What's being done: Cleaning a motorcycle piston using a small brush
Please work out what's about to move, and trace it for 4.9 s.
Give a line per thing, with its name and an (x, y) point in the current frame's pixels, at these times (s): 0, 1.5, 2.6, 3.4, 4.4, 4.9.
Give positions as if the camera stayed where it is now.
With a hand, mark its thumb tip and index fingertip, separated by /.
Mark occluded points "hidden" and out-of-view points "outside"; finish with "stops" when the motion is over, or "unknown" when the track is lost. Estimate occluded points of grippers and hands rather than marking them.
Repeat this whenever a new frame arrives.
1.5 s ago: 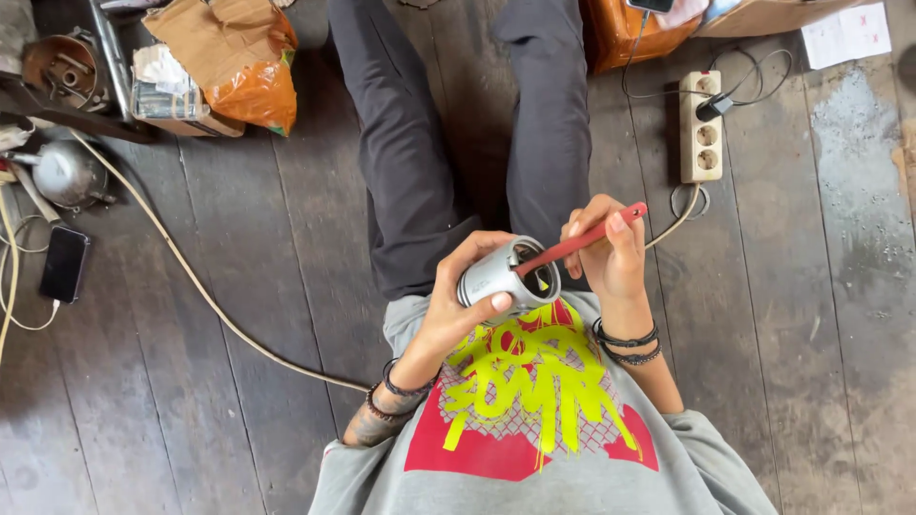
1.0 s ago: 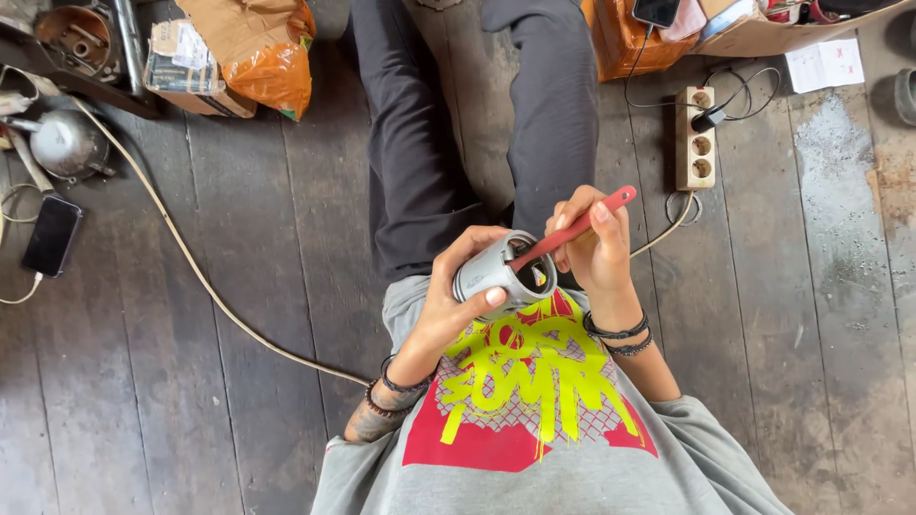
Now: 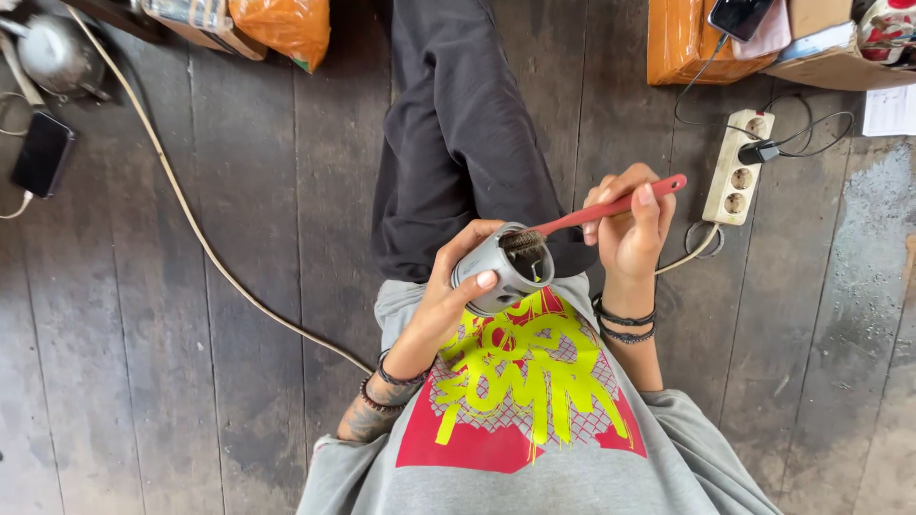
silver motorcycle piston: (502, 269) (489, 234) (519, 242) (546, 255) (518, 221) (515, 220)
small red-handled brush: (595, 213) (618, 247) (608, 238) (623, 233) (605, 222) (629, 204)
left hand: (493, 274)/(516, 232) (451, 227)/(497, 179) (513, 240)/(528, 185) (547, 255)/(560, 204) (522, 226)/(513, 167) (520, 238)/(517, 181)
right hand: (648, 188)/(607, 205) (688, 247)/(615, 253) (655, 219)/(611, 241) (668, 212)/(617, 245) (657, 202)/(607, 228) (672, 199)/(638, 202)

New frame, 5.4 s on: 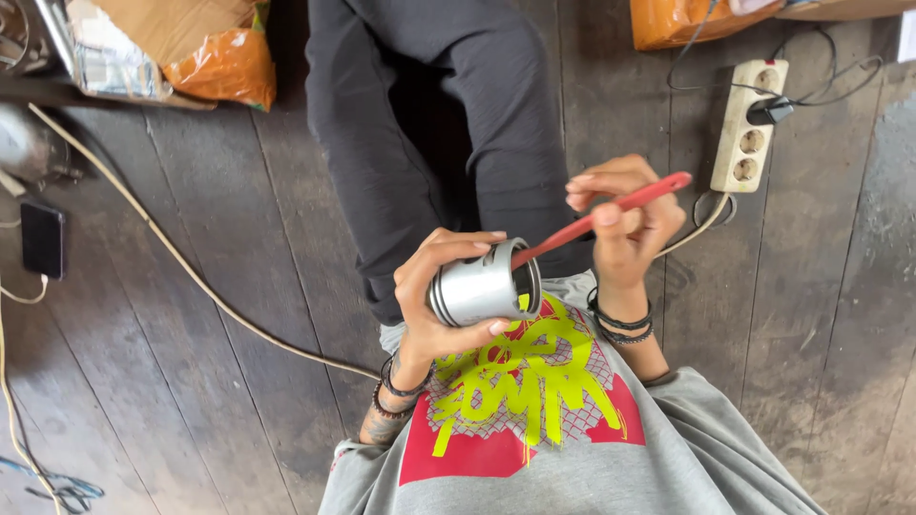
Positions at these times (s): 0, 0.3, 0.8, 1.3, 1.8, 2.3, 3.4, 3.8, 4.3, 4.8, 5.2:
silver motorcycle piston: (484, 285) (484, 275) (494, 274) (497, 262) (498, 250) (498, 245) (502, 264) stops
small red-handled brush: (593, 223) (604, 213) (583, 227) (556, 221) (557, 206) (555, 196) (587, 209) (607, 196) (584, 214) (572, 224) (591, 207)
left hand: (514, 321)/(490, 244) (509, 310)/(488, 241) (502, 310)/(495, 237) (485, 310)/(495, 224) (491, 291)/(495, 214) (496, 286)/(495, 211) (515, 302)/(502, 229) (511, 296)/(502, 226) (518, 295)/(508, 226) stops
right hand: (592, 211)/(571, 186) (611, 200)/(585, 166) (583, 213)/(549, 192) (654, 40)/outside outside (637, 182)/(575, 112) (614, 181)/(587, 187) (648, 170)/(612, 176) (606, 188)/(584, 201) (601, 197)/(579, 216) (613, 177)/(587, 191)

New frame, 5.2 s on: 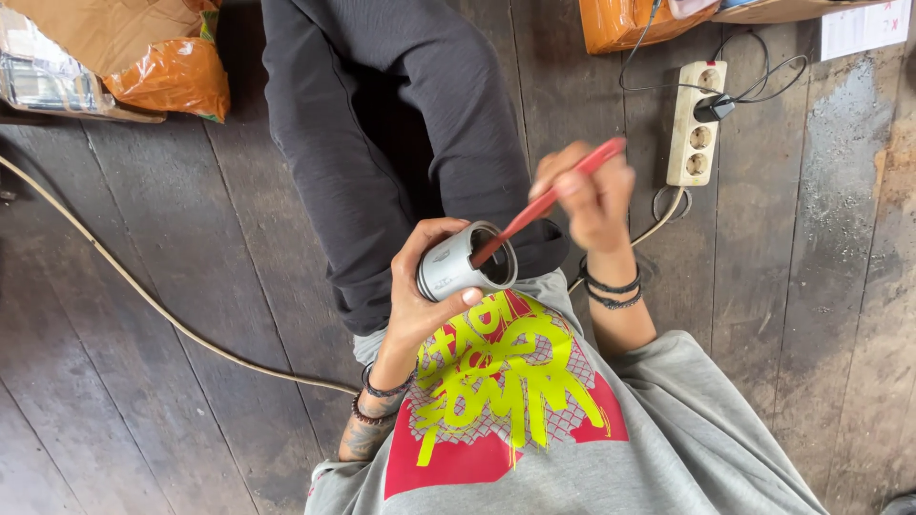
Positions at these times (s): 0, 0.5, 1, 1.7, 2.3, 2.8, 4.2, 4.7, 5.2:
small red-handled brush: (544, 203) (534, 203) (582, 184) (531, 213) (533, 213) (566, 191) (577, 187) (547, 209) (532, 216)
right hand: (561, 173)/(539, 188) (553, 178)/(532, 195) (601, 162)/(565, 168) (553, 187)/(524, 195) (548, 194)/(518, 200) (591, 171)/(544, 174) (587, 170)/(551, 186) (566, 186)/(538, 208) (550, 189)/(525, 214)

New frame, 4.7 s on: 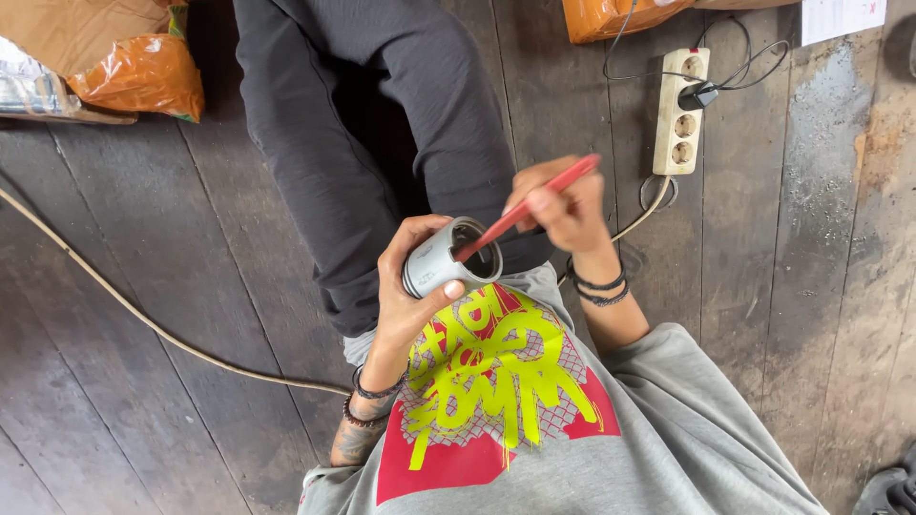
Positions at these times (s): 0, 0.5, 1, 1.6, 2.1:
small red-handled brush: (522, 210) (509, 217) (536, 184) (538, 197) (561, 190)
left hand: (464, 293)/(451, 226) (464, 294)/(449, 225) (457, 291)/(441, 220) (467, 286)/(454, 217) (481, 285)/(470, 215)
right hand: (540, 186)/(515, 209) (524, 190)/(502, 215) (548, 158)/(508, 180) (541, 178)/(507, 199) (580, 172)/(542, 185)

